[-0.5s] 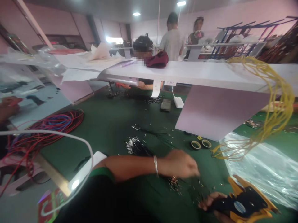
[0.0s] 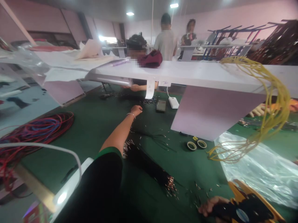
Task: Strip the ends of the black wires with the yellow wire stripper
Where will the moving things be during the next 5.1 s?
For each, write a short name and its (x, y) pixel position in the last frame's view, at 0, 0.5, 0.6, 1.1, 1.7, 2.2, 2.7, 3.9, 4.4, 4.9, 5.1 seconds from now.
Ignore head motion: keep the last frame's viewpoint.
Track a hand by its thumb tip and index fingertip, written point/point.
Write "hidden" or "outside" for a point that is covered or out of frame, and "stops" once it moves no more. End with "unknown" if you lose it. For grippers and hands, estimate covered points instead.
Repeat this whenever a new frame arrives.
yellow and black wire stripper: hidden (243, 211) (243, 213) (242, 211) (239, 209) (239, 210) (239, 209) (287, 220) (276, 218) (269, 215) (271, 217)
single short black wire: (170, 140) (156, 117) (167, 130) (177, 152) (176, 151) (159, 126) (147, 116) (200, 214) (193, 206) (188, 195) (186, 192)
left hand: (145, 109)/(144, 108) (158, 118)/(157, 118) (165, 130)/(165, 130) (177, 153)/(177, 154) (175, 153)/(176, 153) (158, 126)/(159, 127) (149, 113)/(148, 111) (190, 218)/outside (175, 198)/(177, 209) (171, 189)/(169, 202) (171, 187)/(169, 196)

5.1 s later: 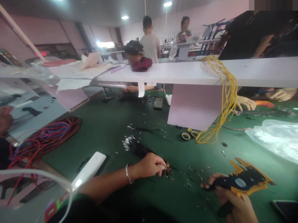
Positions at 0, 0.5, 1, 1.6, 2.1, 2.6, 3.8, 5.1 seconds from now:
yellow and black wire stripper: (241, 181) (240, 183) (243, 182) (243, 183) (246, 184) (250, 185) (245, 183) (236, 179)
single short black wire: (177, 170) (179, 171) (182, 160) (181, 163) (181, 169) (179, 174) (179, 177) (181, 180)
left hand: (165, 167)/(163, 174) (167, 164)/(168, 167) (164, 156)/(167, 158) (163, 148)/(168, 158) (167, 165)/(170, 165) (165, 173)/(170, 173) (168, 178)/(173, 179) (165, 187)/(176, 187)
right hand: (216, 186)/(214, 178) (214, 184)/(214, 178) (215, 182)/(216, 177) (216, 179)/(219, 178) (218, 180)/(221, 179) (219, 180)/(223, 178) (219, 183)/(219, 179) (213, 187)/(214, 179)

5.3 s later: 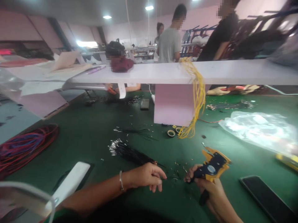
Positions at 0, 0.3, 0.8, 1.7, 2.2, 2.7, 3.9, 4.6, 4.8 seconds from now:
yellow and black wire stripper: (211, 168) (211, 166) (207, 168) (194, 172) (199, 171) (200, 170) (210, 169) (204, 169) (203, 167)
single short black wire: (170, 178) (173, 174) (173, 154) (181, 157) (176, 157) (175, 163) (173, 153) (176, 163) (176, 164)
left hand: (161, 186)/(166, 183) (166, 175)/(166, 178) (167, 155)/(166, 157) (173, 160)/(175, 163) (168, 160)/(171, 162) (167, 162)/(171, 165) (165, 155)/(167, 154) (168, 163)/(172, 164) (168, 165)/(171, 166)
right hand: (194, 180)/(194, 172) (196, 178)/(195, 170) (195, 183)/(190, 170) (189, 191)/(180, 175) (194, 187)/(186, 174) (190, 181)/(187, 174) (192, 173)/(191, 168) stops

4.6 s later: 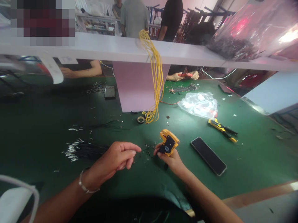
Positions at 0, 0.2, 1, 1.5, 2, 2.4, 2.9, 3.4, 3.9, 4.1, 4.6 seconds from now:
yellow and black wire stripper: (168, 146) (167, 145) (159, 153) (153, 159) (152, 161) (152, 162) (153, 159) (154, 156) (159, 151) (160, 151) (161, 150)
single short black wire: (143, 150) (144, 151) (146, 160) (146, 160) (144, 161) (145, 161) (146, 159) (150, 157) (146, 153) (147, 152) (145, 149)
left hand: (136, 153)/(141, 152) (136, 154)/(140, 154) (142, 162)/(145, 162) (150, 161)/(145, 171) (147, 162)/(146, 172) (147, 162)/(146, 171) (146, 162)/(147, 169) (145, 160)/(150, 158) (143, 155)/(146, 155) (143, 152)/(143, 155) (141, 150)/(144, 152)
right hand: (158, 153)/(157, 150) (159, 152)/(158, 149) (162, 158)/(159, 151) (157, 163)/(154, 156) (157, 165)/(153, 158) (157, 168)/(154, 162) (156, 166)/(157, 166) (153, 164)/(158, 166) (153, 161)/(156, 162) (154, 161)/(154, 160) (155, 161)/(155, 158)

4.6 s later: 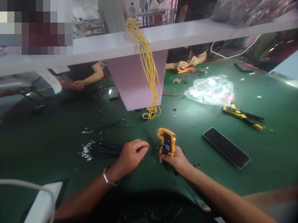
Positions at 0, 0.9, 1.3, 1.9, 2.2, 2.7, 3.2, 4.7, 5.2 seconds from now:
yellow and black wire stripper: (167, 145) (165, 145) (161, 149) (164, 153) (165, 154) (166, 153) (169, 147) (165, 156) (167, 154)
single short black wire: (150, 146) (153, 151) (155, 154) (158, 157) (157, 157) (157, 156) (141, 140) (145, 146) (145, 143)
left hand: (146, 147)/(150, 148) (152, 154)/(151, 151) (155, 156)/(155, 153) (152, 163)/(161, 159) (151, 162)/(161, 159) (152, 162)/(160, 158) (137, 143)/(142, 141) (139, 145)/(144, 146) (141, 144)/(143, 145)
right hand: (162, 156)/(162, 154) (162, 158)/(161, 154) (161, 162)/(161, 162) (162, 160)/(161, 160) (163, 161)/(162, 159) (164, 161)/(163, 161) (164, 160)/(162, 157) (156, 172)/(162, 170) (157, 168)/(164, 171)

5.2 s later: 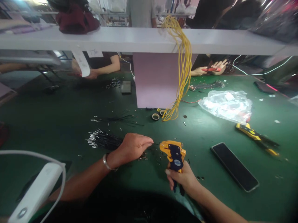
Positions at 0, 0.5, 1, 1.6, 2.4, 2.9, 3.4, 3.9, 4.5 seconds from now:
yellow and black wire stripper: (176, 159) (176, 153) (178, 149) (183, 148) (176, 150) (186, 147) (184, 148) stops
single short black wire: (154, 143) (154, 143) (155, 142) (156, 153) (158, 154) (157, 148) (159, 151) (160, 156) (148, 136)
left hand: (151, 143)/(152, 144) (152, 143)/(152, 147) (150, 143)/(146, 150) (154, 149)/(151, 156) (157, 151)/(154, 158) (155, 149)/(152, 153) (156, 153)/(161, 151) (158, 155)/(159, 159) (148, 137)/(148, 139)
right hand: (163, 171)/(170, 175) (168, 166)/(170, 171) (170, 163)/(171, 166) (175, 160)/(171, 157) (168, 164)/(167, 160) (175, 156)/(174, 153) (173, 157)/(173, 156) (171, 158)/(171, 157) (171, 159)/(170, 155)

